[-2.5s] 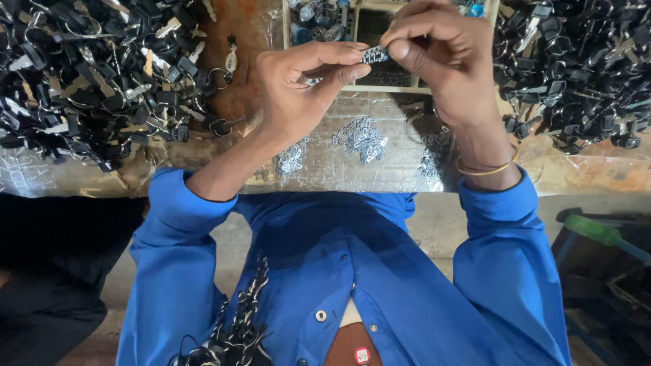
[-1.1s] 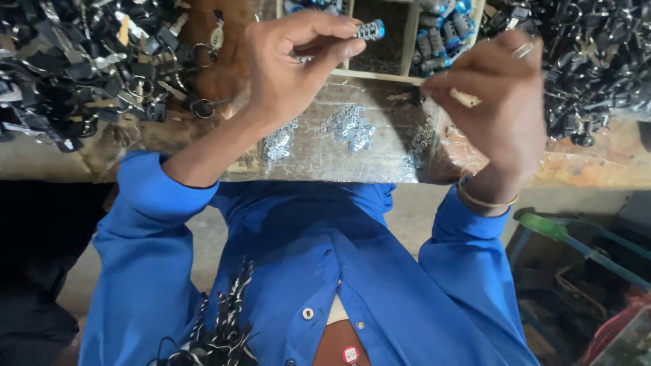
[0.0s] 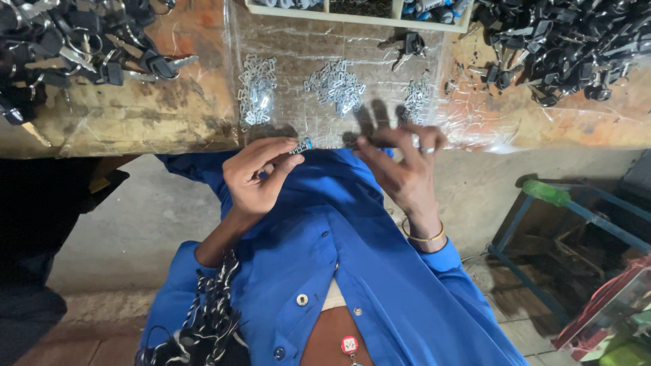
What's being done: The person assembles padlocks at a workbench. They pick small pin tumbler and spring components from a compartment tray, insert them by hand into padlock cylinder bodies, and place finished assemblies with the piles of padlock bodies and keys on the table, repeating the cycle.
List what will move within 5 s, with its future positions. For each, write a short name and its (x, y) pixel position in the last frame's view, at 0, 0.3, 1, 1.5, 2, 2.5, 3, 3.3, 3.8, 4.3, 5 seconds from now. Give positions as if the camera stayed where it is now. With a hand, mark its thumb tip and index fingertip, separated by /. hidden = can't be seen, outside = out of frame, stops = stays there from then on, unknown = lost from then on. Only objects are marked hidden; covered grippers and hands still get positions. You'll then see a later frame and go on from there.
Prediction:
lock cylinder with blue end: (301, 146) (302, 139) (300, 134) (260, 135) (266, 136) (308, 142) (319, 147) (320, 145) (311, 144) (305, 142) (315, 139)
left hand: (298, 158)/(291, 144) (296, 151)/(289, 138) (288, 150)/(289, 138) (250, 152)/(247, 139) (262, 152)/(255, 139) (300, 154)/(297, 140) (309, 162)/(307, 147) (309, 160)/(308, 147) (303, 156)/(298, 141) (301, 156)/(294, 140) (308, 154)/(304, 138)
right hand: (358, 157)/(361, 140) (343, 161)/(346, 155) (306, 146)/(310, 136) (289, 152)/(283, 134) (294, 151)/(289, 136) (318, 151)/(320, 142) (324, 157)/(336, 150) (326, 159)/(331, 152) (371, 134)/(388, 106) (367, 152)/(394, 119) (328, 149)/(336, 139)

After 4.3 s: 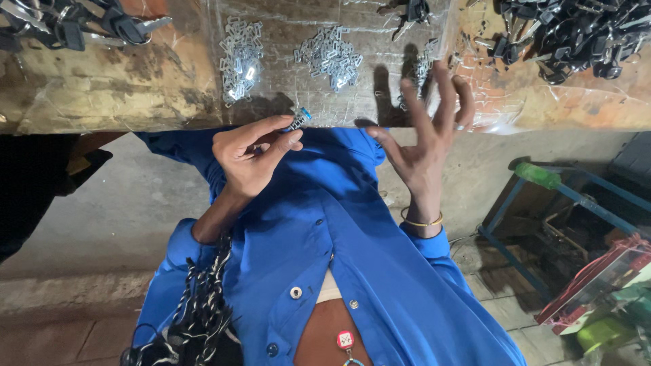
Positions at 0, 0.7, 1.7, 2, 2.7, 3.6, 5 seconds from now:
lock cylinder with blue end: (298, 120) (309, 117) (298, 115) (298, 112) (241, 116) (278, 113) (287, 119)
left hand: (294, 135)/(286, 117) (301, 133)/(297, 115) (286, 131)/(285, 116) (292, 129)/(286, 114) (235, 132)/(228, 121) (270, 129)/(265, 114) (276, 140)/(275, 129)
right hand: (364, 131)/(395, 95) (323, 127)/(331, 116) (329, 135)/(334, 131) (308, 120)/(313, 118) (268, 132)/(261, 96) (283, 127)/(292, 112) (293, 132)/(305, 116)

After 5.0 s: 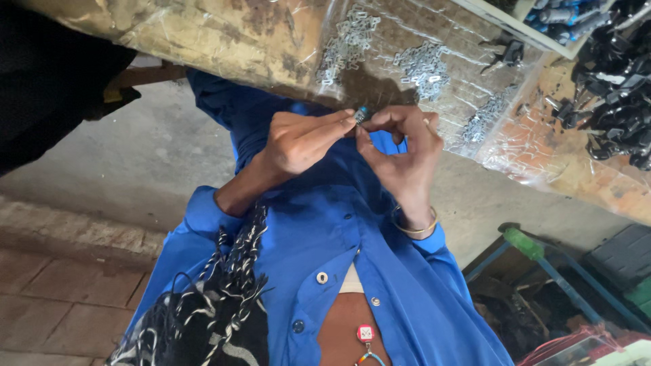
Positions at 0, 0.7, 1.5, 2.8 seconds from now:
black-headed keys on a ring: (510, 53) (523, 68) (417, 122) (608, 125)
left hand: (340, 130)/(347, 119) (368, 135)/(371, 115) (369, 115)/(370, 100) (405, 105)/(419, 76)
right hand: (361, 128)/(380, 117) (501, 72)/(528, 55) (411, 126)/(421, 112) (583, 116)/(611, 107)

